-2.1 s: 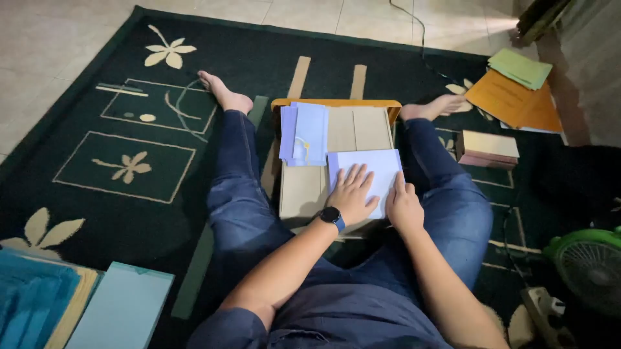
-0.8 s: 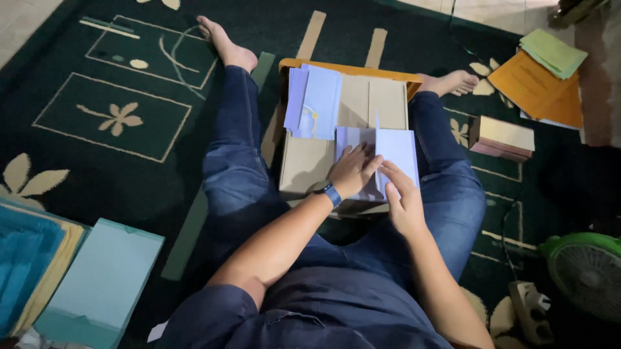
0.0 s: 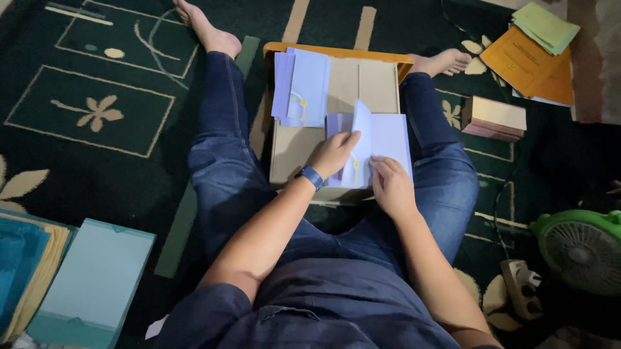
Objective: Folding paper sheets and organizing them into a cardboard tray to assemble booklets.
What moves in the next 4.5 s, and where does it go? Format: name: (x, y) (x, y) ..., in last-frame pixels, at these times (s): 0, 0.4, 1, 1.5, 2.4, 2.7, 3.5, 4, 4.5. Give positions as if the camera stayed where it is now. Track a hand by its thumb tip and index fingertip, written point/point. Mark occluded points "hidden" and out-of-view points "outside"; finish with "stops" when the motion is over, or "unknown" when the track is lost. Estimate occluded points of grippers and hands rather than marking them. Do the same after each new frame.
lavender paper sheet: (358, 145) (355, 151) (355, 150) (353, 150) (354, 149) (356, 148) (353, 149) (306, 83) (305, 86)
left hand: (362, 132)/(359, 146) (359, 149)/(356, 128) (355, 147)/(355, 127) (349, 144)/(348, 126) (372, 138)/(376, 120) (380, 174)/(379, 148) (362, 167)/(373, 153) (324, 122)/(327, 97) (379, 169)/(382, 147)
right hand: (376, 172)/(369, 165) (373, 176)/(366, 157) (365, 161)/(365, 138) (358, 146)/(361, 124) (368, 168)/(391, 140) (391, 161)/(392, 139) (407, 157)/(411, 145) (396, 160)/(411, 145) (397, 163)/(412, 150)

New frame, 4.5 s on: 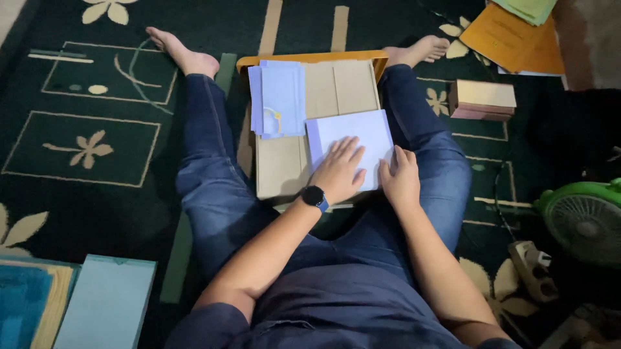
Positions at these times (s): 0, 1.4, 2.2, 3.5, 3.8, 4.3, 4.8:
lavender paper sheet: (351, 152) (336, 154) (336, 155) (335, 155) (333, 154) (336, 155) (338, 154)
left hand: (365, 171)/(365, 148) (341, 156)/(340, 134) (332, 156)/(328, 134) (329, 156)/(319, 134) (327, 157)/(318, 134) (352, 167)/(359, 155) (360, 188)/(360, 172)
right hand: (383, 162)/(397, 147) (355, 181)/(347, 156) (337, 147)/(341, 123) (342, 155)/(351, 131) (339, 138)/(346, 115) (378, 156)/(385, 135) (380, 156)/(383, 134)

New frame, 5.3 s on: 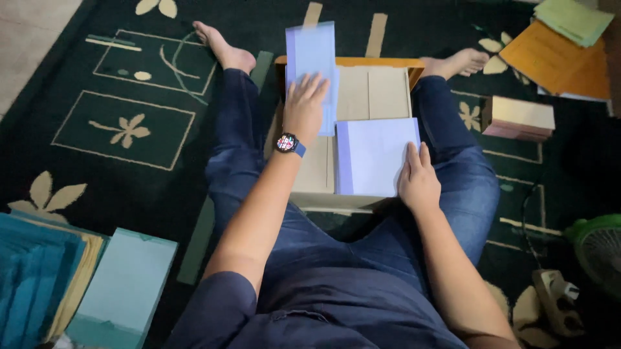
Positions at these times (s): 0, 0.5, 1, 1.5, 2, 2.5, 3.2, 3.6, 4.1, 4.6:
lavender paper sheet: (312, 66) (315, 97) stops
lavender paper sheet: (377, 157) (377, 157) (379, 158) (370, 151) (362, 156) (363, 156) (362, 158) (362, 159) (365, 157) (366, 156)
left hand: (317, 99)/(327, 80) (370, 146)/(378, 122) (389, 177)/(387, 149) (373, 152)/(373, 142) (364, 159)/(365, 139) (362, 157)/(354, 134) (362, 157)/(354, 135) (362, 158)/(354, 135) (392, 196)/(388, 177) (382, 196)/(388, 181)
right hand: (408, 165)/(412, 144) (403, 163)/(409, 142) (402, 169)/(424, 156) (380, 175)/(372, 160) (382, 174)/(372, 151) (380, 167)/(374, 143) (368, 152)/(371, 131) (375, 157)/(384, 135) (410, 161)/(426, 140) (417, 159)/(430, 141)

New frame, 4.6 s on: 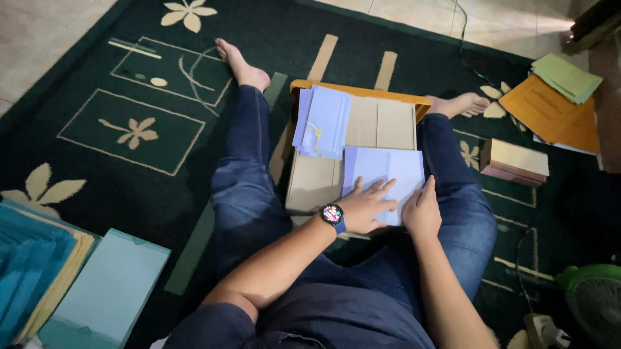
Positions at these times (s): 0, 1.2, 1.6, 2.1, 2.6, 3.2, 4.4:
lavender paper sheet: (372, 184) (326, 122) stops
lavender paper sheet: hidden (384, 186) (387, 182) (382, 180) (370, 182) stops
left hand: (384, 225)/(391, 211) (389, 200)/(391, 177) (392, 191)/(392, 177) (390, 172)/(393, 175) (367, 188)/(377, 160) (369, 183)/(364, 161) (391, 231)/(397, 209)
right hand: (419, 192)/(433, 176) (416, 193)/(427, 188) (408, 196)/(422, 173) (394, 199)/(410, 171) (388, 209)/(383, 188) (390, 205)/(381, 179) (419, 206)/(432, 191)

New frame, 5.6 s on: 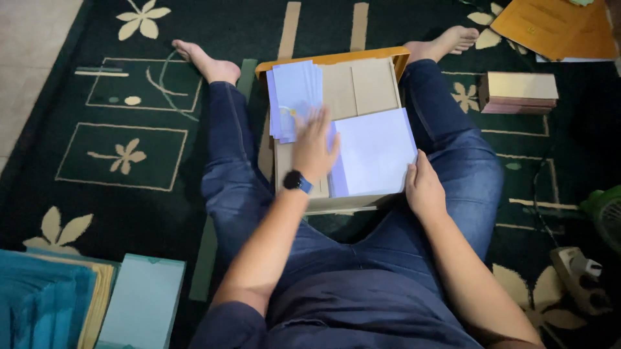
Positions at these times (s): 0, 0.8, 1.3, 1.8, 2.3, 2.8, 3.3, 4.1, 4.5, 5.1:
lavender paper sheet: (372, 153) (369, 151) (364, 152) (355, 152) stops
left hand: (338, 135)/(331, 109) (382, 158)/(377, 149) (374, 150)/(373, 153) (344, 152)/(338, 120) (355, 161)/(356, 137) (357, 158)/(349, 134) (353, 156)/(345, 133) (376, 146)/(368, 120) (383, 193)/(380, 157) (366, 189)/(378, 173)
right hand: (411, 165)/(418, 150) (396, 173)/(395, 150) (372, 185)/(388, 154) (371, 184)/(371, 166) (376, 164)/(364, 145) (376, 163)/(363, 141) (374, 159)/(362, 138) (381, 169)/(395, 147) (407, 157)/(407, 142) (405, 158)/(403, 145)

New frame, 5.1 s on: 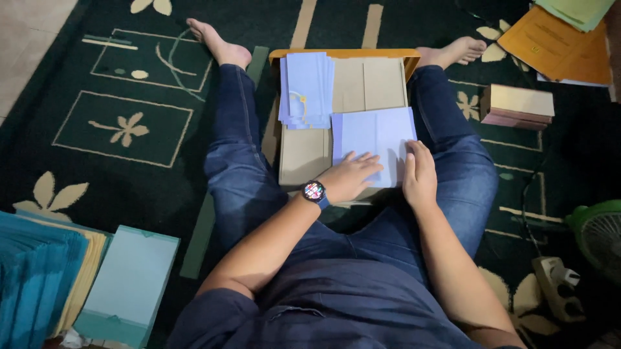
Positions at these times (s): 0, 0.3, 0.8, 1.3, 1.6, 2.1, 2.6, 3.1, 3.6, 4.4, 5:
lavender paper sheet: (361, 149) (333, 104) (310, 87) stops
lavender paper sheet: hidden (375, 147) (375, 147) (375, 148) (375, 148) (365, 143) (358, 149) stops
left hand: (370, 181)/(382, 167) (326, 116)/(334, 94) (331, 116)/(326, 88) (386, 171)/(382, 143) (387, 168)/(382, 143) (360, 146)/(348, 118) (368, 154)/(365, 137) (366, 155)/(357, 130) (366, 146)/(359, 122) (370, 161)/(375, 140) (386, 186)/(384, 172)
right hand: (411, 154)/(410, 143) (406, 155)/(408, 144) (405, 158)/(408, 144) (407, 158)/(419, 141) (404, 160)/(421, 149) (376, 177)/(371, 160) (376, 149)/(367, 125) (374, 146)/(366, 119) (379, 172)/(378, 148) (378, 148)/(374, 126) (415, 137)/(417, 118)

